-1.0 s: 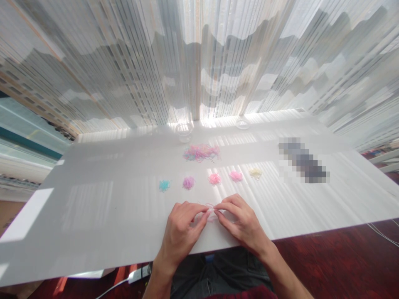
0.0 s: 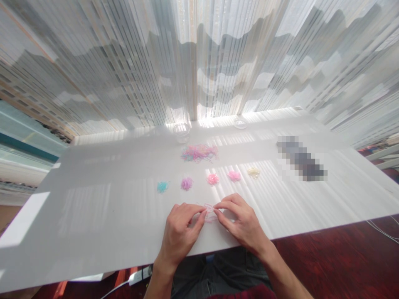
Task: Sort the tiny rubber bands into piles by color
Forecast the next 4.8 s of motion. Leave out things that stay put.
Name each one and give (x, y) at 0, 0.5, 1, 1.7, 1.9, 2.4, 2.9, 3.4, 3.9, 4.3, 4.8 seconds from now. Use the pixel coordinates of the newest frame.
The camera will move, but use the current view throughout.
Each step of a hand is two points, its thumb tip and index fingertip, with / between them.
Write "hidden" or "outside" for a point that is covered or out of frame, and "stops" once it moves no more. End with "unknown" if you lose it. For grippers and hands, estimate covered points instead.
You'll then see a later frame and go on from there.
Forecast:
pink rubber band: (213, 208) (238, 179) (238, 179) hidden hidden hidden hidden hidden hidden hidden hidden
right hand: (218, 209)/(214, 210) (243, 180)/(242, 182) (241, 180)/(240, 181) (218, 181)/(217, 182) (219, 185)/(219, 184) (221, 215)/(216, 213) (215, 214)/(212, 214) (212, 213)/(209, 213) (216, 211)/(213, 212) (216, 211)/(214, 213) (216, 212)/(215, 216)

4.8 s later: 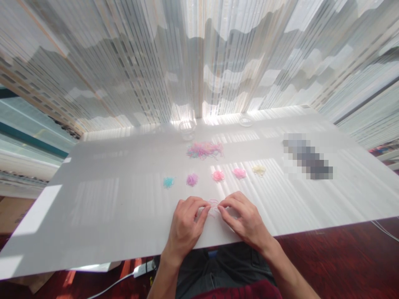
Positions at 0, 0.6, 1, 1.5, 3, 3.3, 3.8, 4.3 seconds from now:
pink rubber band: hidden (214, 195) (213, 173) hidden hidden hidden hidden hidden
left hand: (207, 207)/(210, 208) (210, 195)/(212, 196) (208, 175)/(210, 177) (208, 181)/(210, 179) (198, 219)/(200, 220) (197, 218)/(199, 223) (194, 220)/(197, 223) (209, 209)/(212, 210)
right hand: (221, 207)/(220, 211) (232, 197)/(228, 198) (235, 198)/(230, 198) (235, 199)/(229, 198) (213, 221)/(206, 220) (213, 218)/(204, 215) (212, 218)/(206, 213) (220, 210)/(216, 206)

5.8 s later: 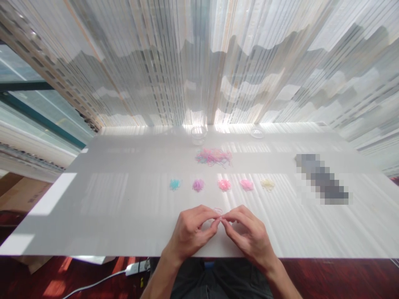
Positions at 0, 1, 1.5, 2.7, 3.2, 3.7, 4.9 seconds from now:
pink rubber band: hidden hidden hidden hidden (217, 214) (227, 179) hidden
left hand: (218, 220)/(224, 218) (215, 219)/(221, 217) (216, 218)/(220, 215) (213, 218)/(219, 218) (213, 217)/(218, 216) (222, 179)/(225, 181) (205, 217)/(209, 211)
right hand: (225, 220)/(222, 220) (227, 219)/(226, 222) (228, 217)/(228, 221) (227, 216)/(226, 220) (229, 216)/(228, 220) (241, 208)/(237, 208) (225, 219)/(221, 218)

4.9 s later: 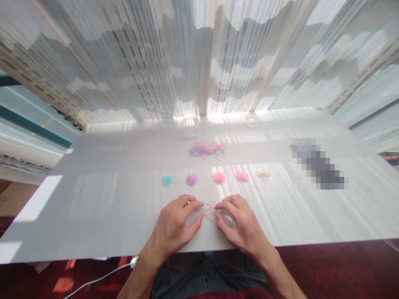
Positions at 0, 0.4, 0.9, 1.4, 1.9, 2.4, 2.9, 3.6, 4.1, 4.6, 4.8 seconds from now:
small tangle of pink and purple rubber bands: (209, 210) (209, 208) (209, 207) (210, 207) (208, 207) (209, 206) (214, 205) stops
left hand: (199, 212)/(203, 206) (199, 212)/(202, 211) (199, 209)/(202, 210) (198, 209)/(202, 208) (199, 209)/(202, 209) (198, 207)/(201, 208) (204, 200)/(207, 196) (203, 198)/(206, 198) (204, 198)/(208, 198) (205, 201)/(209, 201) (206, 202)/(210, 201)
right hand: (219, 213)/(216, 212) (214, 216)/(212, 220) (218, 210)/(215, 213) (223, 207)/(216, 206) (217, 208)/(214, 210) (221, 207)/(217, 207) (225, 202)/(222, 203) (226, 201)/(222, 202) (227, 201)/(222, 196) (227, 203)/(221, 202) (225, 204)/(219, 199)

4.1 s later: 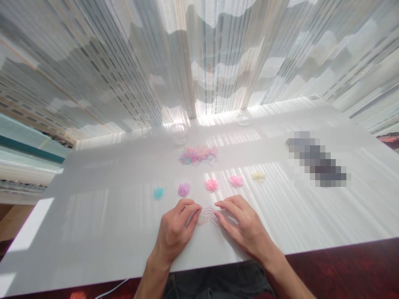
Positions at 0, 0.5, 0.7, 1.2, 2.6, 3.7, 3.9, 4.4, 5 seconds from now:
purple rubber band: hidden hidden hidden hidden (206, 190) (207, 194) (207, 195) (200, 195) (179, 186)
left hand: (196, 211)/(200, 209) (197, 213)/(201, 213) (198, 215)/(203, 213) (199, 218)/(203, 217) (199, 190)/(202, 191) (202, 196)/(208, 194) (200, 196)/(206, 195) (194, 196)/(199, 195) (172, 188)/(175, 188)
right hand: (220, 212)/(214, 207) (219, 215)/(213, 214) (217, 216)/(211, 211) (218, 217)/(213, 218) (213, 187)/(209, 191) (213, 193)/(210, 194) (212, 194)/(209, 197) (212, 195)/(209, 197) (212, 197)/(206, 200)

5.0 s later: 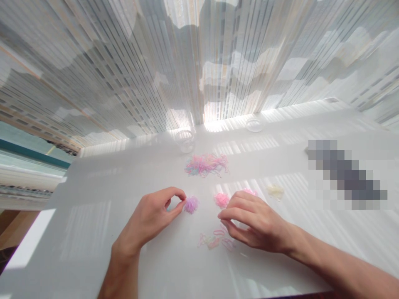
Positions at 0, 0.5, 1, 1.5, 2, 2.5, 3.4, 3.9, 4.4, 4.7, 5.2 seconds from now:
left hand: (180, 202)/(182, 202) (185, 205)/(188, 206) (192, 207)/(196, 201) (197, 208)/(202, 209) (196, 207)/(203, 206) (210, 230)/(212, 234) (213, 231)/(215, 229) (212, 231)/(215, 232) stops
right hand: (226, 217)/(221, 222) (226, 217)/(221, 222) (226, 215)/(221, 221) (225, 218)/(222, 222) (227, 214)/(224, 219) (231, 233)/(237, 236) (226, 226)/(229, 234) (222, 234)/(223, 230) (221, 229)/(221, 227) (221, 230)/(220, 229) (226, 225)/(227, 231)

